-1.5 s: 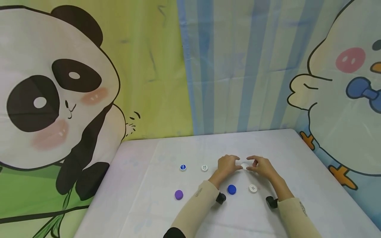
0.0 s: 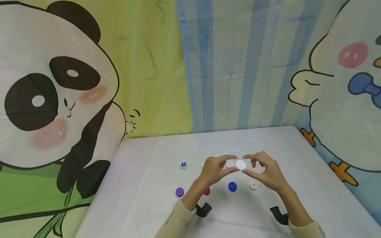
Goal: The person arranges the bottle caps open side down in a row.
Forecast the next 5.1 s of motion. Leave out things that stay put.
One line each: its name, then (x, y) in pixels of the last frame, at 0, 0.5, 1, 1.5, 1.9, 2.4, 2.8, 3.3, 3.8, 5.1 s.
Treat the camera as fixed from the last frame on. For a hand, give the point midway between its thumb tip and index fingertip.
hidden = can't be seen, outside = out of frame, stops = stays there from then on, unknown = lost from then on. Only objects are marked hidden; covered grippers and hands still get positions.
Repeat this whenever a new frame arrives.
large white bottle cap: (240, 163) (231, 176) (231, 176) (231, 179) (230, 179) (229, 179) (229, 179) (228, 173) (230, 179) hidden
left hand: (236, 164) (227, 177) (227, 179) (225, 178) (225, 180) (224, 180) (224, 180) (223, 177) (225, 181) unknown
right hand: (243, 166) (235, 179) stops

